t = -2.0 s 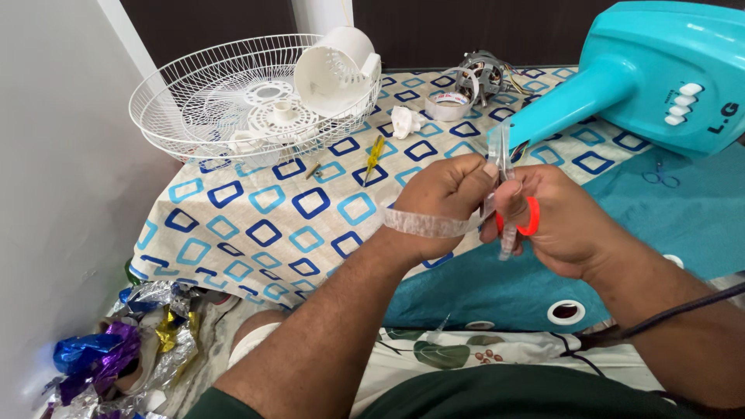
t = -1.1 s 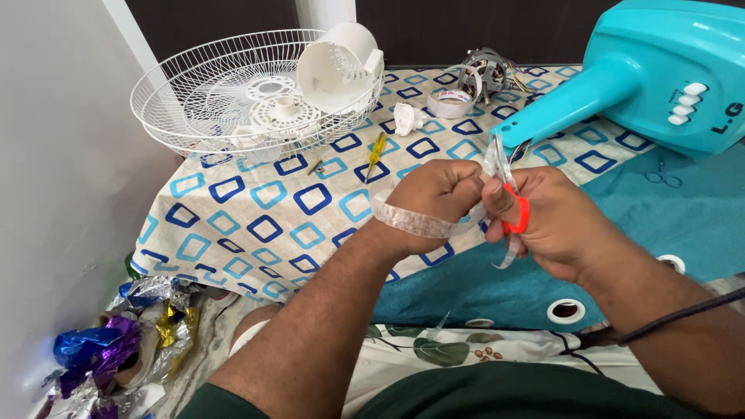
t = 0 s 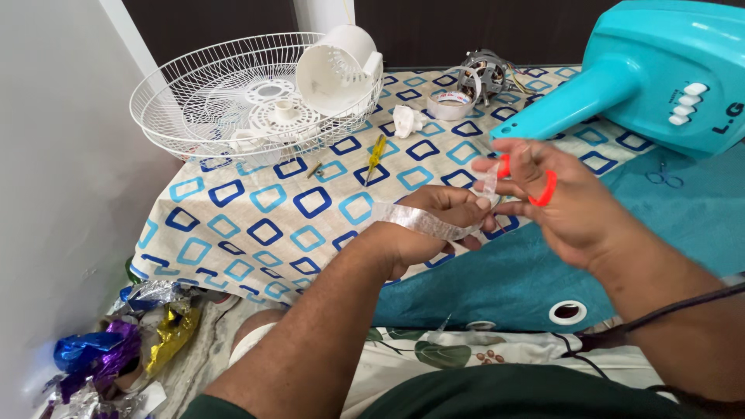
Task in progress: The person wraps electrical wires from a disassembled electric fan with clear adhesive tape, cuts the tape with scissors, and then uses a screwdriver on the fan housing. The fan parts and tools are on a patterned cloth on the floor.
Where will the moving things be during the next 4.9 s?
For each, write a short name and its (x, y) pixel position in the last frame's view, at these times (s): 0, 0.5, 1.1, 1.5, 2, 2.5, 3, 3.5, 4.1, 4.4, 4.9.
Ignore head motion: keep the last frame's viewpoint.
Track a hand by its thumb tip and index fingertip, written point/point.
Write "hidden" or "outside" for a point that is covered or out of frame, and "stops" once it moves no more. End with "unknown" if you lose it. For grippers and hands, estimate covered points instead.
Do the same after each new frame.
red-handled scissors: (524, 182) (549, 183) (526, 206) (524, 202) (585, 170) (584, 169) (583, 168) (583, 168) (583, 168) hidden hidden
long clear tape strip: (436, 227) (494, 239) (489, 255) (477, 248) (462, 213) (471, 223) outside (541, 291) (531, 275) (540, 276) (482, 216)
bundle of colored fan wires: (494, 207) (494, 207) (494, 207) (494, 207) (494, 207) (494, 207) (494, 207) (511, 172) (496, 164) (492, 168) (489, 162)
left hand: (490, 202)/(489, 226) (557, 199)/(559, 162) (553, 233)/(542, 202) (537, 225)/(538, 200) (500, 180)/(493, 186) (523, 184)/(510, 199) (496, 213)/(484, 214) (521, 194)/(483, 184) (478, 176)/(478, 180) (477, 180)/(475, 176) (480, 159)/(480, 167)
right hand: (529, 143)/(496, 156) (535, 184)/(532, 178) (496, 202)/(511, 202) (509, 206)/(513, 202) (591, 181)/(601, 172) (525, 174)/(513, 184) (732, 96)/(723, 117) (554, 199)/(552, 197) (555, 196)/(552, 196) (548, 190)/(547, 191) (491, 171)/(485, 178)

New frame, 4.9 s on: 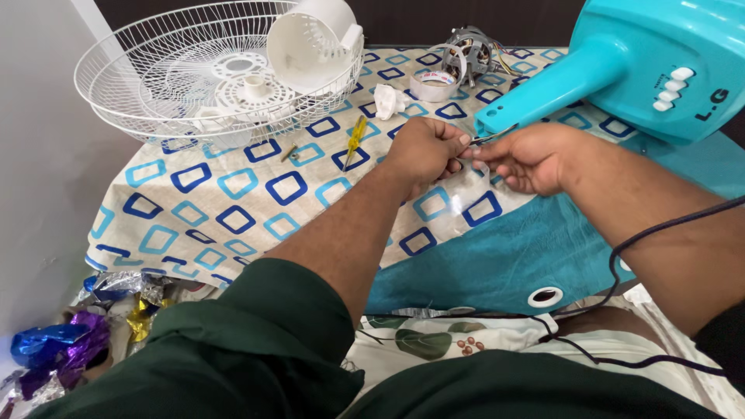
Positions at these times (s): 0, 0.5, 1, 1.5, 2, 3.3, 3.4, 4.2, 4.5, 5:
long clear tape strip: (468, 198) (470, 197) (477, 220) (474, 217) (475, 215) (479, 213) (473, 196) (470, 111) (472, 108) (474, 116)
left hand: (469, 138)/(469, 147) (467, 143)/(472, 142) (465, 146)/(472, 142) (468, 149)/(465, 151) (464, 149)/(463, 158) (467, 149)/(462, 154) (464, 151)/(461, 154) (470, 155)/(466, 155) (469, 146)/(464, 156) (470, 144)/(468, 154)
right hand: (479, 151)/(473, 158) (478, 147)/(471, 153) (480, 142)/(475, 149) (477, 147)/(475, 152) (475, 149)/(470, 159) (478, 149)/(477, 158) (483, 151)/(484, 154) (494, 103)/(463, 127) (503, 113)/(485, 118) (483, 128)/(477, 147)

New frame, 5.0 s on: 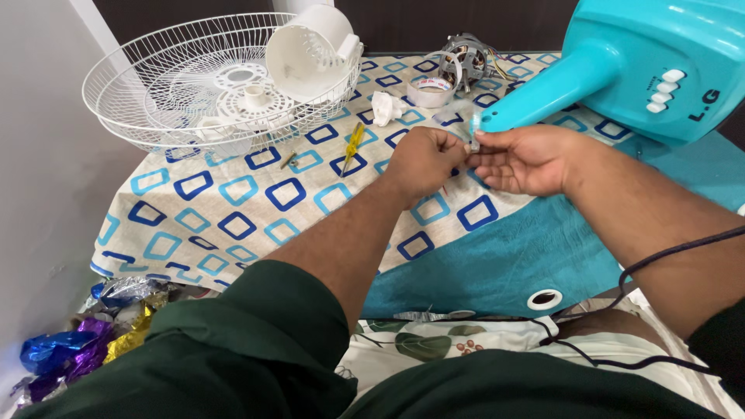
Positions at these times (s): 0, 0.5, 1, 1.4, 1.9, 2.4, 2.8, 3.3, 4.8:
long clear tape strip: (470, 123) (476, 155) (469, 136) (468, 153) (469, 161) (468, 167) (472, 172) (478, 174) (500, 135)
right hand: (480, 134)/(475, 153) (472, 148)/(475, 153) (476, 131)/(465, 153) (472, 143)/(471, 157) (480, 139)/(472, 161) (483, 154)/(473, 165) (483, 154)/(481, 167) (486, 149)/(489, 169) (508, 70)/(462, 131)

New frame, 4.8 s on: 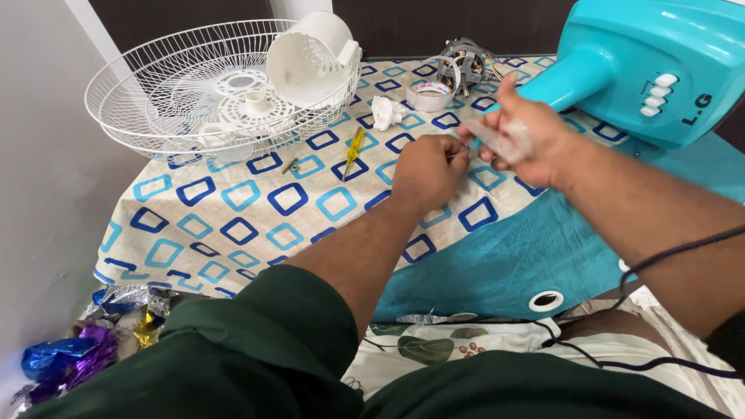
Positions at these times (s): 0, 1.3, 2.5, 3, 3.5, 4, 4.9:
red-handled scissors: hidden hidden hidden hidden hidden (555, 172) (517, 129)
long clear tape strip: (498, 140) (474, 114) (444, 121) (442, 120) (442, 122) (445, 121) (454, 118)
bundle of colored fan wires: (469, 143) (470, 144) (466, 167) (463, 163) (466, 161) (479, 158) (478, 154)
left hand: (467, 156)/(463, 158) (471, 151)/(467, 163) (479, 147)/(471, 164) (473, 146)/(465, 163) (466, 140)/(463, 154) (466, 161)/(467, 155) (462, 142)/(470, 141)
right hand: (506, 76)/(461, 136) (471, 142)/(493, 114) (476, 159)/(473, 162) (480, 156)/(472, 163) (485, 158)/(471, 168) (563, 180)/(584, 170) (513, 143)/(500, 128)

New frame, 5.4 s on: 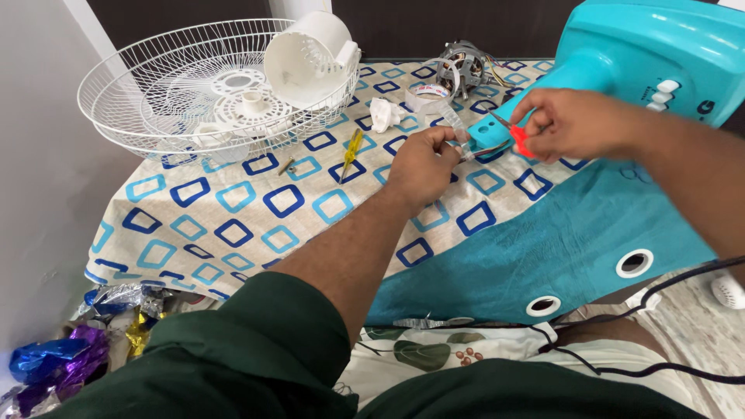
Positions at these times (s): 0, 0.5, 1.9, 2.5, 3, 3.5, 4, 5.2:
red-handled scissors: (517, 136) (513, 141) (561, 176) (552, 178) (554, 178) (547, 184) hidden hidden
long clear tape strip: (453, 120) (456, 121) (439, 123) (436, 120) (433, 120) (446, 122) (439, 124) (449, 122)
bundle of colored fan wires: (480, 154) (474, 154) (478, 165) (475, 165) (477, 174) (483, 173) (474, 171) (476, 175)
left hand: (457, 152)/(467, 140) (462, 153)/(471, 141) (483, 158)/(445, 142) (472, 163)/(446, 143) (467, 166)/(444, 142) (472, 186)/(443, 148) (475, 178)/(444, 142) (475, 170)/(449, 148)
right hand: (524, 148)/(510, 129) (522, 158)/(515, 141) (562, 180)/(561, 172) (557, 185)/(553, 180) (561, 184)/(558, 177) (540, 179)/(546, 166) (478, 163)/(479, 178) (482, 157)/(486, 172)

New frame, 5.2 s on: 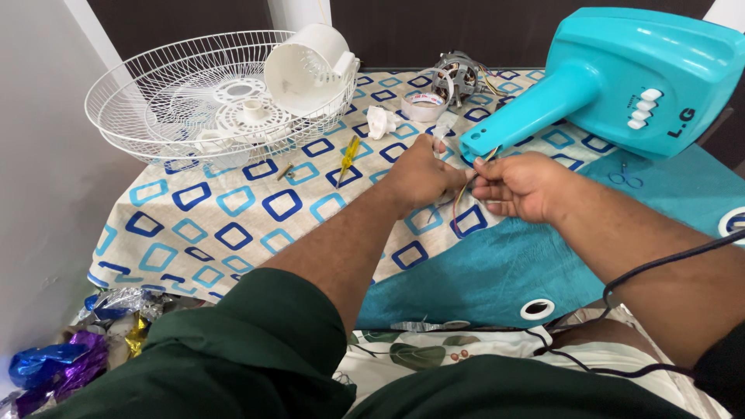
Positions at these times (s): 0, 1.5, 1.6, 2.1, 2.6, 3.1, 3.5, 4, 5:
long clear tape strip: (443, 127) (453, 132) (453, 133) (451, 132) (448, 139) (439, 140) stops
left hand: (468, 173)/(443, 152) (463, 171)/(434, 141) (462, 174)/(433, 144) (479, 174)/(438, 148) (470, 180)/(439, 160) (458, 184)/(427, 161) (464, 179)/(426, 159) (467, 179)/(429, 159) (467, 177)/(442, 168)

